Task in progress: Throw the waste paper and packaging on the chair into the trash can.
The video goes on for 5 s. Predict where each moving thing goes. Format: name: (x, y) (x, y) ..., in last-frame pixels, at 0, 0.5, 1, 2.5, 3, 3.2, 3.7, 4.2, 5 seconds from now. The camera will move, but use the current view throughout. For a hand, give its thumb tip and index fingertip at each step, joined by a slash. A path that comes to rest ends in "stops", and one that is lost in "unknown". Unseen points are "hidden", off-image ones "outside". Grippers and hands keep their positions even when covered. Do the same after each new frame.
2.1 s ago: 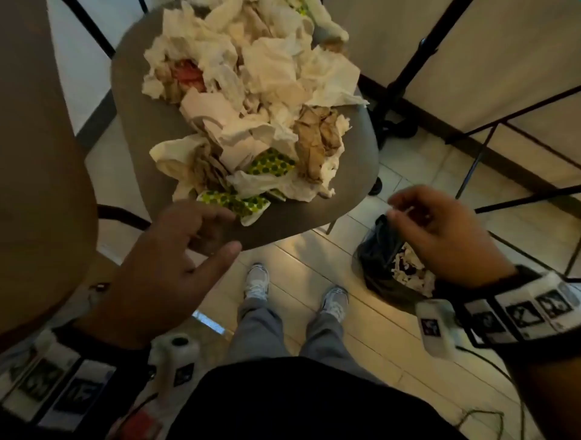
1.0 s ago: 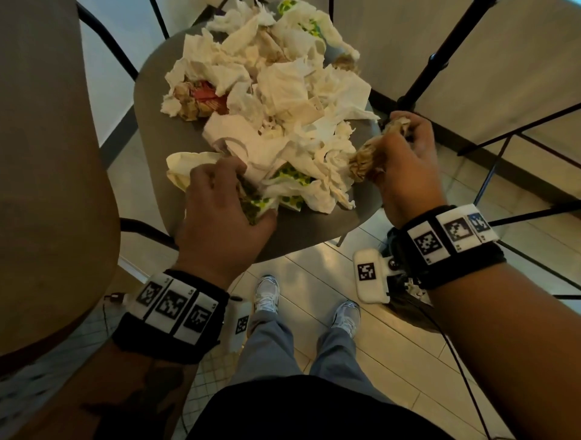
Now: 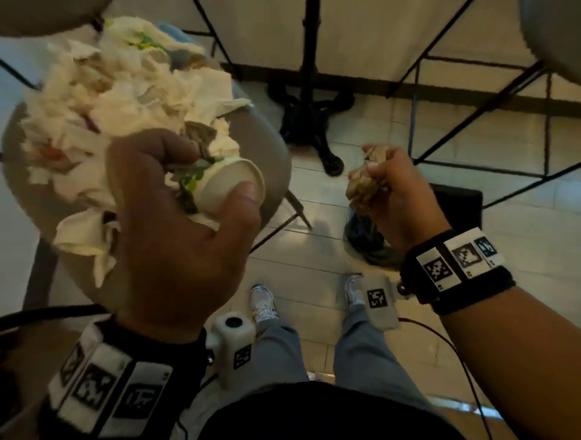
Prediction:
crumpled brown paper: (366, 181) (464, 239) hidden hidden hidden hidden hidden hidden hidden
green dotted paper cup: (216, 185) (439, 210) (440, 199) hidden hidden hidden hidden hidden hidden
folded pale pink paper: (86, 180) hidden hidden (125, 185) (89, 183) (125, 147) (429, 185) (416, 212) hidden
crumpled white napkin: (125, 105) hidden hidden (149, 129) (163, 74) (267, 48) (485, 203) (437, 223) hidden
left hand: (239, 183)/(192, 154) (446, 214)/(429, 203) (415, 228)/(407, 222) (163, 191)/(112, 163) (136, 180)/(59, 156) (161, 138)/(82, 108) (440, 202)/(430, 173) (433, 217)/(406, 201) (358, 232)/(354, 218)
right hand: (372, 170)/(363, 152) (471, 223)/(459, 235) (442, 244)/(443, 254) (153, 154)/(135, 106) (151, 102)/(146, 48) (251, 72)/(269, 18) (481, 204)/(490, 199) (451, 213)/(442, 225) (366, 186)/(363, 183)

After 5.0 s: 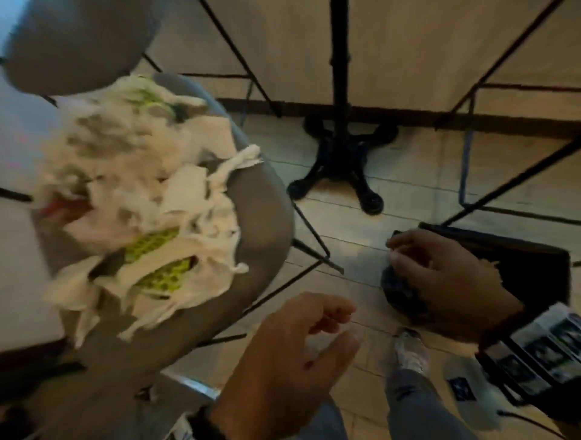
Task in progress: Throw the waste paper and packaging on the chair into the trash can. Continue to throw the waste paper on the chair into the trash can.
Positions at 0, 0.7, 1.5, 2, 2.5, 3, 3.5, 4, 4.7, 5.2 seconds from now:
green dotted cup with tissue: (159, 261) (150, 262) (129, 242) (418, 224) (475, 283) (443, 258) stops
flattened white paper cup: (74, 286) (74, 286) (74, 286) (74, 286) (74, 286) (74, 286) (74, 286) (74, 286) (129, 281) (101, 266)
crushed cream paper cup: (184, 192) (184, 192) (184, 192) (184, 192) (184, 192) (184, 192) (184, 192) (184, 192) (174, 206) (183, 175)
left hand: (361, 337)/(359, 312) (137, 312)/(79, 249) (123, 302)/(20, 217) (473, 290)/(444, 180) (512, 292)/(489, 253) (447, 287)/(437, 276) (299, 348)/(298, 322) (123, 316)/(42, 263) (115, 286)/(101, 264) (81, 275)/(57, 244)
right hand: (387, 256)/(384, 250) (179, 299)/(179, 252) (115, 265)/(122, 243) (458, 253)/(469, 254) (512, 298)/(511, 300) (493, 314)/(489, 312) (323, 229)/(318, 210) (140, 233)/(144, 153) (141, 241)/(148, 194) (141, 211)/(150, 155)

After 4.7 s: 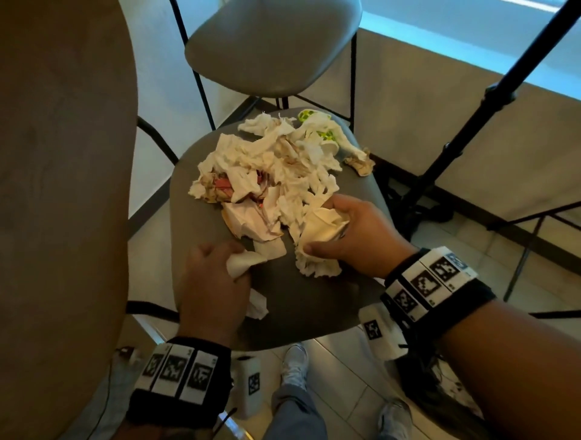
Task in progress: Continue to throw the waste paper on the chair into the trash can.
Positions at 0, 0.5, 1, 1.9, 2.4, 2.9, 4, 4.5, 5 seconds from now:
flattened white paper cup: (241, 263) (253, 249) (541, 315) hidden hidden hidden hidden hidden hidden
crushed cream paper cup: (322, 227) (373, 220) outside (502, 385) hidden hidden hidden hidden hidden
crumpled pink paper: (251, 220) (251, 220) (251, 220) (251, 220) (251, 220) (251, 220) (255, 222) (253, 216) (254, 233)
bunch of napkins with green dotted cup: (322, 132) (322, 132) (322, 132) (322, 132) (322, 132) (322, 132) (313, 172) (318, 176) (383, 199)
left hand: (248, 268)/(244, 245) (264, 258)/(261, 229) (563, 335)/outside (492, 381)/(469, 344) (492, 399)/(477, 374) (344, 336)/(337, 300) (298, 246)/(254, 205) (274, 246)/(253, 226) (278, 275)/(258, 257)
right hand: (303, 248)/(313, 212) (351, 239)/(371, 202) outside (534, 409)/(520, 415) (500, 399)/(500, 402) (374, 213)/(382, 184) (304, 208)/(306, 187) (311, 215)/(312, 192) (373, 240)/(376, 215)

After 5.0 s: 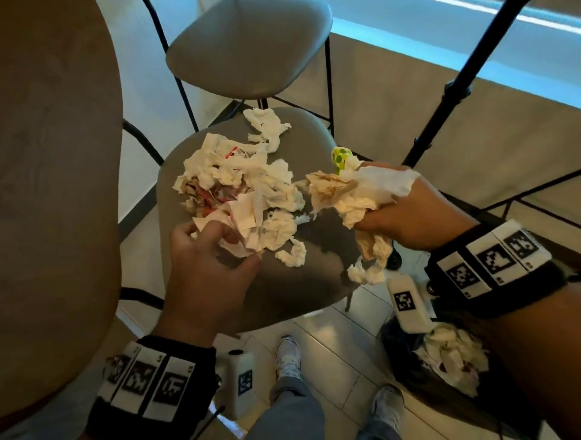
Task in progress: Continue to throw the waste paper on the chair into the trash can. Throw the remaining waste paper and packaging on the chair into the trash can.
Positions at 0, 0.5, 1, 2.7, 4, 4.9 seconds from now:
crumpled pink paper: (238, 222) (429, 271) (505, 350) hidden hidden hidden
bunch of napkins with green dotted cup: (352, 183) (540, 298) (524, 385) (467, 369) stops
torn white tissue: hidden (234, 225) (234, 225) (234, 225) (234, 225) (257, 245)
twisted white tissue: (272, 184) (272, 184) (272, 184) (272, 184) (272, 184) (258, 197)
left hand: (260, 256)/(241, 240) (431, 326)/(424, 299) (500, 371)/(490, 344) unknown
right hand: (341, 217)/(341, 193) outside/(545, 330) (523, 397)/(523, 389) unknown

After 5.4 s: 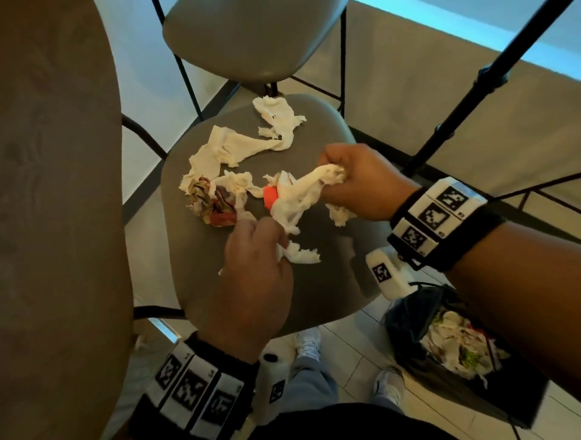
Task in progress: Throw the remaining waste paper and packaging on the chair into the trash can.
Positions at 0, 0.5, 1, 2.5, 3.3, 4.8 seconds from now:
torn white tissue: (292, 253) (281, 238) (516, 274) hidden hidden hidden
twisted white tissue: (307, 191) (361, 195) outside hidden hidden hidden
crumpled red and brown wrapper: (216, 201) (216, 201) (216, 201) (216, 201) (211, 191) (554, 326)
red and white packaging: (276, 191) (276, 191) (276, 191) (276, 191) (273, 206) (576, 380)
left hand: (284, 251)/(291, 243) (286, 248)/(290, 249) outside (473, 349)/(469, 325) (273, 227)/(214, 160) (559, 348)/(562, 338)
right hand: (312, 190)/(316, 182) (368, 208)/(374, 196) outside (465, 335)/(460, 333) (274, 239)/(261, 207) outside/(576, 387)

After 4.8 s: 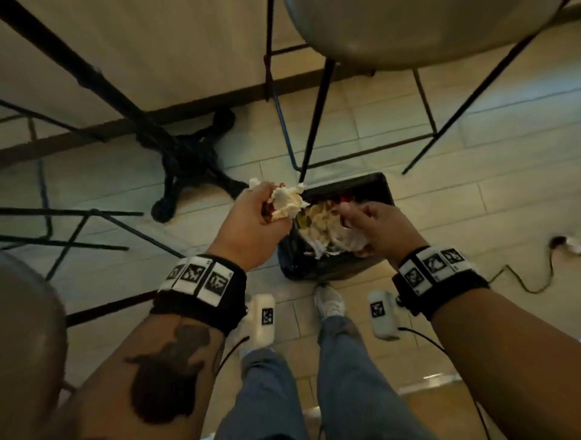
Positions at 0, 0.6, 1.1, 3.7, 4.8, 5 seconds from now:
crumpled red and brown wrapper: (280, 202) (322, 233) hidden hidden hidden hidden
red and white packaging: (350, 218) (336, 221) stops
long white napkin: outside outside outside hidden (322, 239) hidden
ragged white tissue: outside outside outside hidden (367, 216) (367, 216)
left hand: (294, 219)/(289, 209) (336, 248)/(306, 218) (156, 291)/(152, 268) unknown
right hand: (342, 205)/(349, 226) (361, 222)/(363, 233) (246, 246)/(252, 245) unknown

